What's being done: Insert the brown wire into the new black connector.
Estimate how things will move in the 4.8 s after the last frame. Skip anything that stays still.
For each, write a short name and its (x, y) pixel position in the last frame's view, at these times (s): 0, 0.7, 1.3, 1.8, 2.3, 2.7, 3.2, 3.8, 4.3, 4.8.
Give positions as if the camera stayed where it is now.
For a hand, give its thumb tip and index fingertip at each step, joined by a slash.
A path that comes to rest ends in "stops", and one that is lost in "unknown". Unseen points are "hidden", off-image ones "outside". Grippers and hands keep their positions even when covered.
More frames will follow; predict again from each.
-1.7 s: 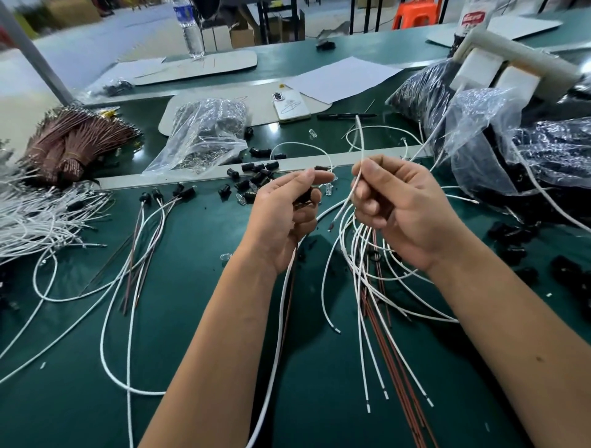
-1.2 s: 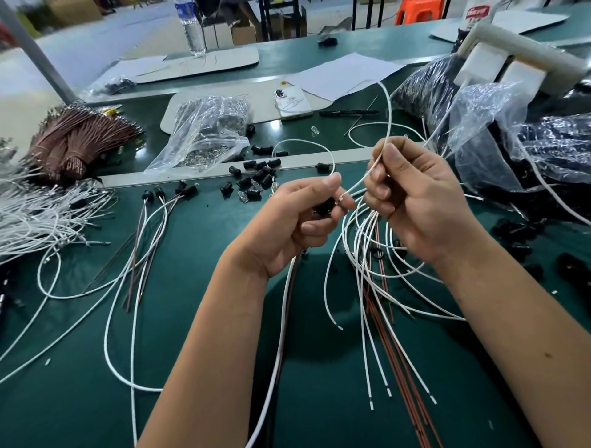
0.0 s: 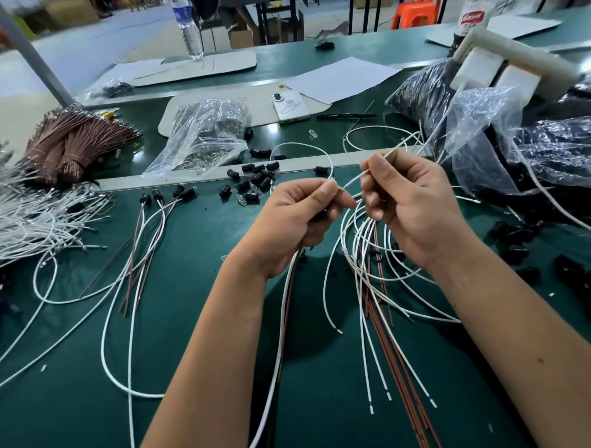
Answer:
small black connector: (319, 214) (303, 208) (181, 203) (311, 203) (311, 217) hidden hidden hidden (296, 178) (322, 184)
short brown wire: (290, 291) (287, 289) (250, 234) (303, 288) (298, 283) (294, 273) (287, 262) (285, 258) (288, 258) (290, 269)
white wire with metal terminal: (406, 140) (410, 146) (390, 127) (355, 142) (370, 125) (353, 141) hidden hidden hidden hidden
white wire with metal terminal: (343, 234) (343, 234) (343, 234) (343, 234) (343, 234) (343, 234) (343, 234) (347, 238) (366, 214) (386, 130)
loose bunch of white wires: (376, 268) (376, 268) (376, 268) (376, 268) (376, 268) (376, 268) (376, 268) (385, 260) (410, 266) (404, 271)
left hand: (331, 186)/(351, 205) (323, 184)/(322, 201) (172, 176)/(184, 186) (316, 196)/(339, 189) (327, 200)/(332, 191) (318, 188)/(320, 179) (299, 180)/(297, 174) (295, 178)/(292, 173) (299, 188)/(300, 176) (325, 196)/(317, 179)
right hand: (371, 160)/(364, 172) (372, 163)/(362, 171) (443, 136)/(420, 138) (368, 172)/(348, 151) (374, 166)/(374, 165) (365, 184)/(362, 180) (340, 204)/(357, 210) (325, 268)/(353, 261) (371, 252)/(396, 250) (386, 184)/(351, 145)

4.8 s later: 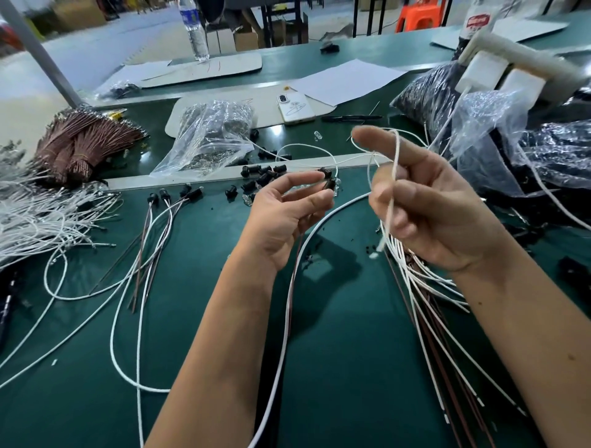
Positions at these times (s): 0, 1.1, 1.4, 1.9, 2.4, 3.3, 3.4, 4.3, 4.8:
small black connector: (328, 185) (339, 194) (337, 194) (337, 199) (337, 199) (341, 199) (342, 198) (348, 194) (350, 189)
white wire with metal terminal: (392, 132) (435, 139) (432, 142) (432, 139) (430, 147) (427, 154) (427, 147) (425, 136) (431, 141)
left hand: (331, 196)/(323, 180) (347, 210)/(339, 184) (345, 211)/(337, 184) (344, 217)/(337, 192) (342, 216)/(334, 192) (348, 215)/(336, 193) (349, 216)/(337, 192) (354, 208)/(341, 188) (353, 205)/(342, 187)
right hand: (392, 185)/(358, 147) (385, 155)/(386, 149) (371, 165)/(372, 159) (362, 173)/(369, 169) (355, 187)/(358, 191) (351, 186)/(354, 196) (364, 172)/(358, 188) (370, 161)/(377, 188) (359, 173)/(366, 187)

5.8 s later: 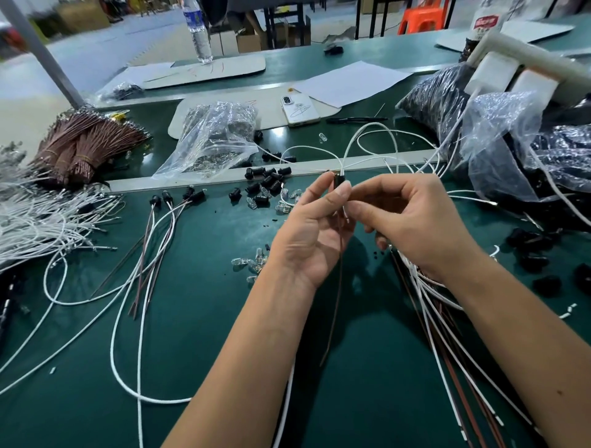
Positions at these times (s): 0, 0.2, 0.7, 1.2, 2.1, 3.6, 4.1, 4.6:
small black connector: (339, 181) (345, 183) (348, 184) (345, 190) (327, 185) hidden (336, 171) (346, 180)
short brown wire: (341, 272) (344, 278) (340, 281) (349, 287) (332, 295) (334, 275) (326, 277) (323, 278)
white wire with metal terminal: (379, 125) (388, 125) (391, 125) (386, 130) (358, 155) (330, 250) (338, 305) (347, 325)
left hand: (354, 191)/(338, 176) (357, 194)/(342, 178) (362, 195)/(346, 183) (355, 198)/(352, 195) (336, 195)/(343, 179) (310, 162)/(311, 166) (344, 185)/(340, 176) (358, 196)/(341, 184)
right hand: (346, 207)/(348, 202) (346, 204)/(348, 211) (344, 205)/(347, 215) (343, 212)/(348, 223) (332, 237)/(327, 256) (339, 276)/(348, 282) (328, 251)/(335, 270) (337, 220)/(342, 237)

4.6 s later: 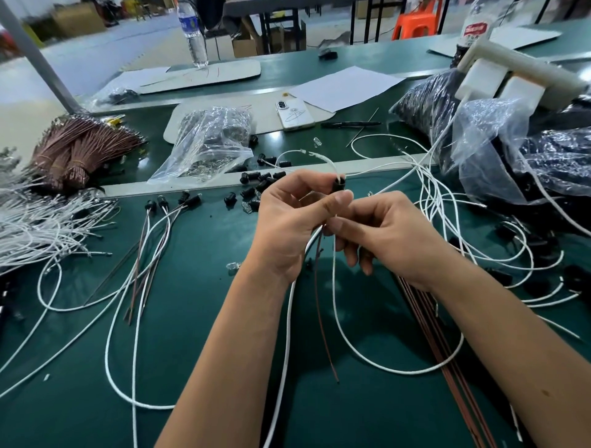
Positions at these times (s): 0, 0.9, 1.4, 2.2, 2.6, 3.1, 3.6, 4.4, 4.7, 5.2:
small black connector: (338, 185) (337, 177) (340, 175) (346, 175) (344, 177) (336, 174) (345, 176) stops
short brown wire: (316, 282) (319, 270) (320, 266) (334, 262) (332, 263) (351, 262) (353, 267) (353, 262) (349, 262) (347, 265)
white wire with metal terminal: (340, 328) (378, 335) (412, 314) (431, 312) (429, 313) (421, 321) (482, 297) (477, 295) (477, 298) (467, 305)
left hand: (350, 201)/(333, 189) (348, 193)/(342, 178) (352, 190)/(346, 174) (354, 191)/(347, 179) (353, 192)/(340, 179) (350, 188)/(334, 175) (357, 192)/(342, 177) (360, 191)/(349, 175) stops
right hand: (330, 224)/(335, 241) (334, 208)/(334, 231) (333, 206)/(338, 227) (341, 198)/(341, 206) (340, 196)/(339, 204) (339, 204)/(338, 208) (341, 209)/(340, 209) (351, 196)/(348, 202) (350, 195)/(345, 200) (346, 197)/(338, 207)

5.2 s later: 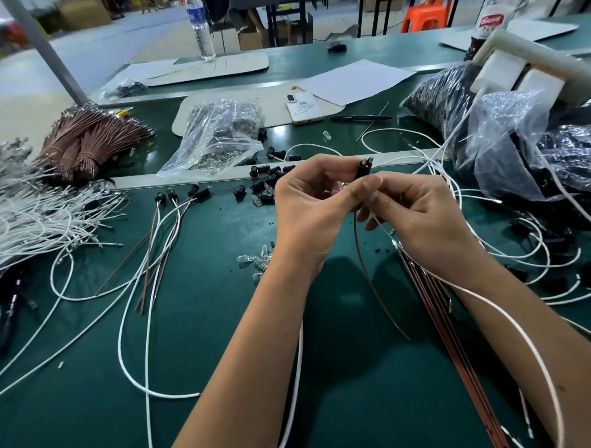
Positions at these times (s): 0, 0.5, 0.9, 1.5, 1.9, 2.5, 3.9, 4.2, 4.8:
small black connector: (364, 169) (356, 170) (356, 174) (353, 173) (355, 172) (355, 171) (349, 171) (346, 170) (352, 170)
short brown wire: (361, 259) (368, 266) (380, 266) (381, 266) (381, 266) (380, 265) (385, 257) (383, 257) (379, 256)
left hand: (376, 181)/(362, 168) (365, 182)/(354, 180) (358, 188)/(354, 184) (358, 190)/(354, 185) (361, 189)/(354, 179) (358, 188)/(354, 177) (352, 185)/(356, 177) (350, 185)/(353, 176) (355, 185)/(355, 173)
right hand: (361, 190)/(351, 200) (356, 196)/(342, 208) (356, 198)/(346, 213) (357, 198)/(348, 213) (357, 200)/(353, 217) (360, 200)/(354, 218) (361, 201)/(359, 222) (362, 205)/(361, 225) (364, 200)/(355, 208)

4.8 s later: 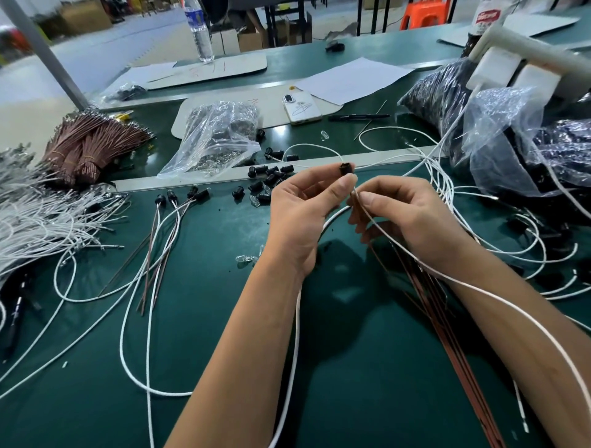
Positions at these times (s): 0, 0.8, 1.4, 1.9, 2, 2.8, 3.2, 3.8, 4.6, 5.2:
small black connector: (346, 169) (356, 166) (356, 166) (355, 163) (355, 164) (357, 163) (356, 164) (353, 165) (343, 167) (348, 170)
short brown wire: (375, 254) (390, 246) (390, 245) (389, 243) (388, 244) (398, 242) (406, 242) (408, 239) (402, 242) (395, 245)
left hand: (350, 184)/(349, 172) (357, 182)/(360, 170) (357, 182)/(358, 170) (356, 180)/(360, 167) (355, 181)/(358, 164) (356, 181)/(359, 162) (355, 182)/(358, 166) (354, 184)/(350, 169) stops
right hand: (359, 199)/(350, 207) (358, 192)/(349, 208) (356, 198)/(348, 208) (353, 204)/(349, 211) (350, 205)/(349, 211) (356, 198)/(349, 204) (360, 200)/(354, 212) (360, 202)/(356, 214) (358, 209)/(357, 220) (355, 210)/(351, 220)

